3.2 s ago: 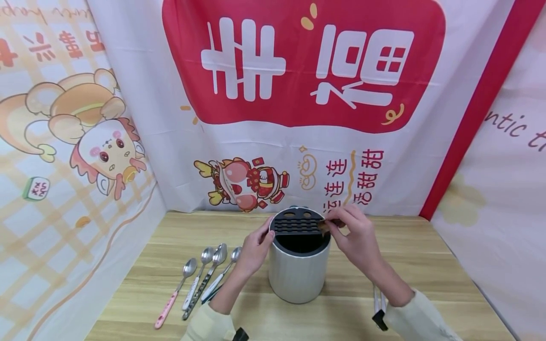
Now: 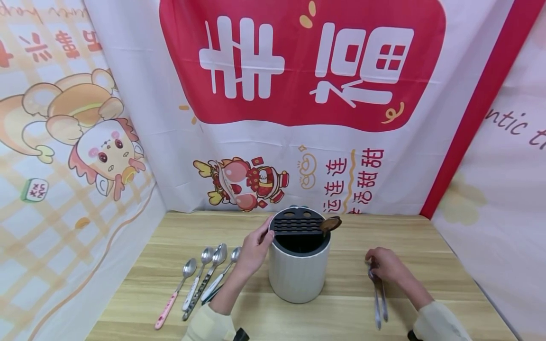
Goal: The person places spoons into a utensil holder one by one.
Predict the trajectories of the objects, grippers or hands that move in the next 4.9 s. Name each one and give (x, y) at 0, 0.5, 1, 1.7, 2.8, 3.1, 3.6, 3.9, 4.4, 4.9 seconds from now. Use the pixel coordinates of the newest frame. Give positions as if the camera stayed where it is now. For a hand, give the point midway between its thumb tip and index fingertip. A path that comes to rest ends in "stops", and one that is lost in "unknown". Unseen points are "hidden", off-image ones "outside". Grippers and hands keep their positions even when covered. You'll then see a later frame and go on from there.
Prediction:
plain silver spoon: (376, 295) (376, 294) (376, 294) (368, 293) (368, 278) (367, 274) (363, 266) (362, 261) (363, 252) (359, 241)
right hand: (364, 265) (366, 268) (369, 263) (369, 262) (371, 248) (371, 245) (374, 238) (377, 234) (382, 226) (384, 219)

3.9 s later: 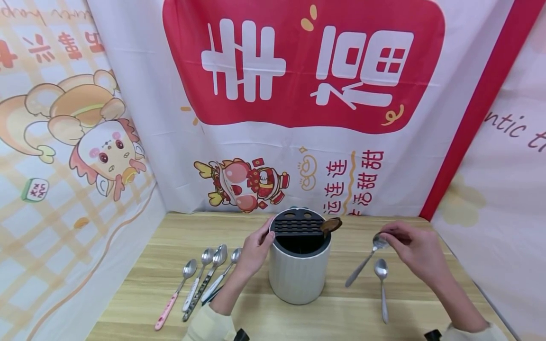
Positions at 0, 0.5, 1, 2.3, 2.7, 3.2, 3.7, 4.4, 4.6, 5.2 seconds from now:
plain silver spoon: (364, 261) (365, 252) (363, 241) (338, 232) (327, 239) (321, 241) (319, 240) hidden hidden hidden
right hand: (377, 235) (383, 228) (385, 221) (350, 220) (333, 229) (318, 238) (313, 241) (316, 241) (323, 239) (347, 235)

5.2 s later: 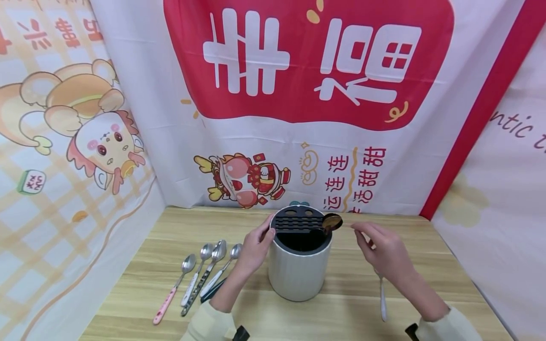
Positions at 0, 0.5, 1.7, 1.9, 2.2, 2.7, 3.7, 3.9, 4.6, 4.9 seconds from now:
plain silver spoon: (382, 294) (382, 294) (382, 294) (382, 294) (382, 294) (382, 287) (382, 285) (380, 282) (373, 275) (370, 271)
right hand: (349, 232) (358, 236) (370, 253) (370, 257) (370, 261) (371, 264) (374, 258) (373, 254) (370, 244) (369, 240)

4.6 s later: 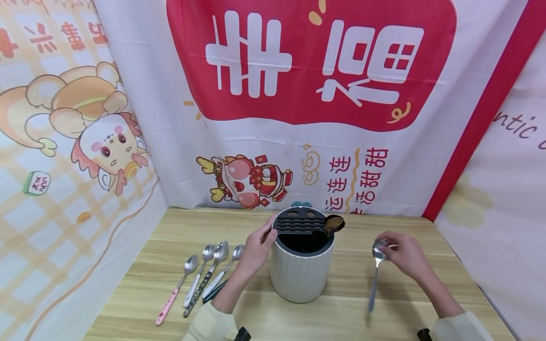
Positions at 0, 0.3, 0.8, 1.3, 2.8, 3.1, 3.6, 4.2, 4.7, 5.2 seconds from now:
plain silver spoon: (375, 277) (373, 272) (370, 265) (368, 258) (358, 234) (355, 229) (349, 224) (337, 227) (331, 232) (325, 235)
right hand: (373, 246) (372, 242) (372, 234) (374, 227) (374, 207) (375, 203) (369, 201) (346, 208) (333, 218) (322, 225)

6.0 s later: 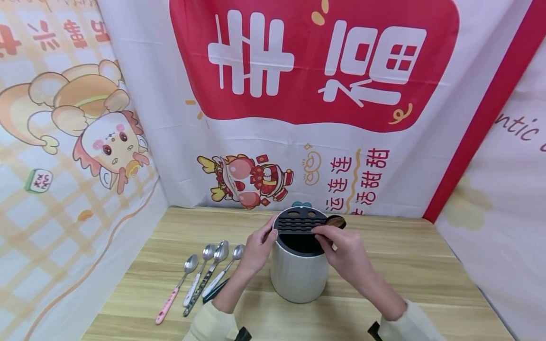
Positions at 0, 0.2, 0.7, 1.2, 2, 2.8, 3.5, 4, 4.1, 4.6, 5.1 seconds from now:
left hand: (273, 219) (273, 219) (273, 220) (273, 220) (273, 219) (273, 219) (263, 222) (241, 235) (235, 237) (213, 255) (207, 274)
right hand: (310, 236) (308, 237) (307, 241) (311, 239) (347, 224) (328, 223) stops

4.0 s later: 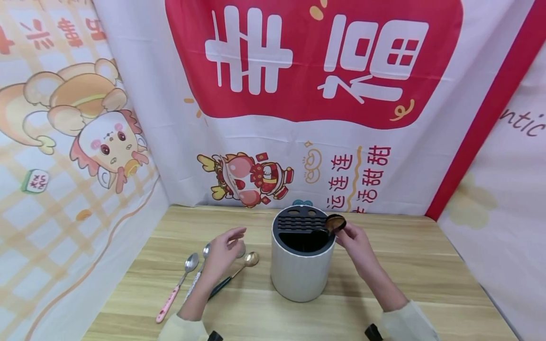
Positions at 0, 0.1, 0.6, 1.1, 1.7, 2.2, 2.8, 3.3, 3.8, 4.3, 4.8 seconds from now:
spoon with black patterned handle: (205, 274) (205, 274) (205, 274) (205, 274) (211, 265) (213, 265) (224, 252) (229, 244) (233, 234) (236, 224) (243, 213)
left hand: (241, 234) (235, 236) (213, 254) (207, 273) (207, 270) (213, 263) (223, 249) (228, 241) (231, 228) (234, 218) (240, 205)

